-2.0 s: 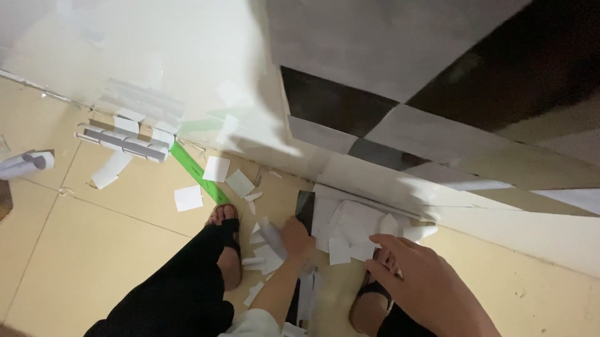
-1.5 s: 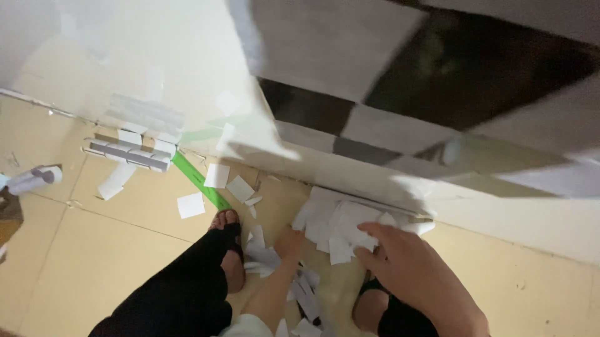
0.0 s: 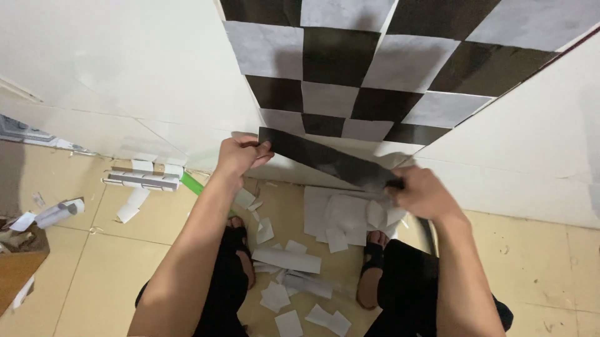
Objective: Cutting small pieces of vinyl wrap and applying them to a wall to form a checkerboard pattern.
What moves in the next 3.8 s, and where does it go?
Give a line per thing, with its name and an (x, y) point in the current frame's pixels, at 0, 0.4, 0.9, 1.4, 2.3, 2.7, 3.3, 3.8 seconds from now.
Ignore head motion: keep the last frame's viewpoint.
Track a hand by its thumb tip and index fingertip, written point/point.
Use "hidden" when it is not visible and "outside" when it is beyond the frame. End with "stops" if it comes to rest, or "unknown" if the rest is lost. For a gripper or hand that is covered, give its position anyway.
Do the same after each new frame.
long black vinyl strip: (345, 167) (356, 149) (358, 149) (363, 150) (363, 148) (359, 182) (286, 168) (257, 166)
left hand: (270, 145)/(267, 144) (270, 148)/(270, 150) (272, 142)/(265, 158) (277, 140)/(265, 156) (270, 142)/(271, 146) (287, 170)/(291, 166) (279, 155)/(279, 162) (257, 153)/(259, 162)
right hand: (388, 200)/(386, 195) (436, 167)/(438, 167) (445, 166)/(439, 171) (449, 166)/(447, 175) (454, 165)/(450, 176) (400, 191)/(412, 180) (327, 200)/(328, 192) (343, 213)/(343, 206)

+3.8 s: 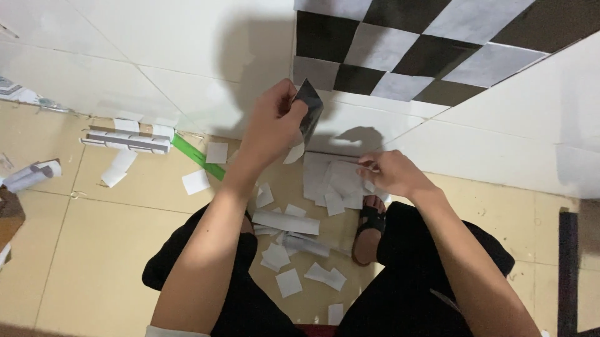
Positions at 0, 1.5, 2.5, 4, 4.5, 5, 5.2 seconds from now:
long black vinyl strip: (308, 114) (298, 133) (358, 191) (363, 204) (372, 219) stops
white paper square template: hidden hidden (369, 161) (382, 177) (381, 186) stops
left hand: (299, 103)/(300, 113) (303, 96)/(307, 105) (372, 122)/(357, 136) (374, 177)/(379, 175) (384, 190)/(381, 184) (386, 185)/(377, 185) (390, 188)/(375, 192)
right hand: (363, 172)/(360, 165) (324, 209)/(322, 212) (379, 161)/(383, 161) (392, 170)/(386, 168) (390, 175)/(386, 180) (387, 176)/(381, 179) (386, 174)/(379, 174)

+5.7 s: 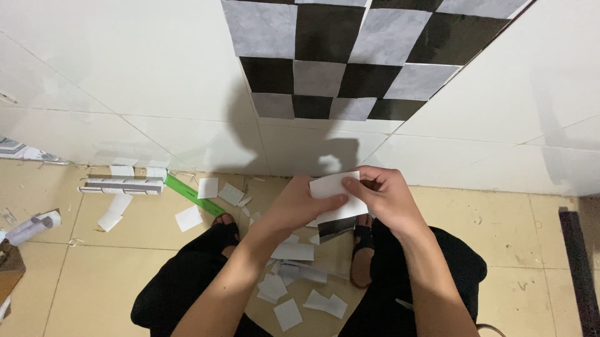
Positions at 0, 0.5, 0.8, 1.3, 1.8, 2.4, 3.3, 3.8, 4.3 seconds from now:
long black vinyl strip: (336, 226) (337, 223) (330, 199) (341, 180) (340, 167) (350, 185) (366, 200) stops
white paper square template: (338, 196) (328, 198) (315, 181) (301, 175) (300, 166) (308, 178) (326, 192) (324, 189) (322, 188)
amber-handled scissors: (409, 306) (409, 306) (409, 306) (467, 325) (436, 304) (342, 267) (350, 258) (347, 251) (346, 251)
left hand: (346, 199)/(333, 209) (340, 207)/(332, 211) (324, 190)/(325, 191) (319, 179)/(321, 174) (318, 170)/(319, 164) (325, 183)/(329, 182) (342, 198)/(344, 192) (340, 195)/(343, 189) (338, 194)/(341, 191)
right hand: (342, 186)/(336, 189) (332, 186)/(334, 175) (457, 250)/(453, 243) outside/(482, 332) outside/(435, 325) (324, 289)/(327, 274) (339, 275)/(333, 283) (335, 267)/(336, 289) (335, 265)/(338, 291)

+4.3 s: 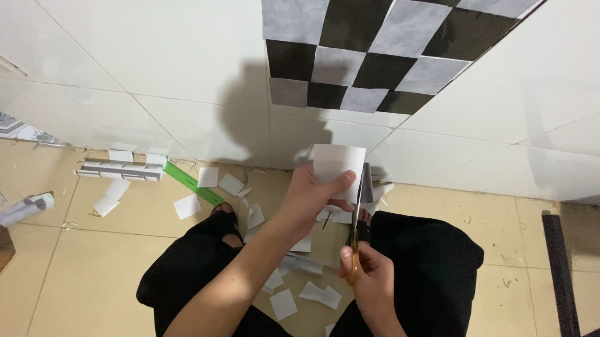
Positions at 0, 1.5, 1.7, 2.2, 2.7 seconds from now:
long black vinyl strip: (368, 187) (388, 209) (315, 206) stops
white paper square template: (337, 171) (344, 181) (342, 179) (279, 143) (301, 147)
amber-handled scissors: (354, 234) (357, 237) (357, 238) (354, 220) hidden
left hand: (354, 176)/(355, 175) (361, 186)/(372, 184) (359, 184)/(365, 175) (298, 142)/(301, 144) (309, 155)/(305, 157)
right hand: (344, 247)/(345, 272) (349, 245)/(351, 277) (348, 244)/(351, 277) (346, 231)/(346, 221) (350, 242)/(351, 233)

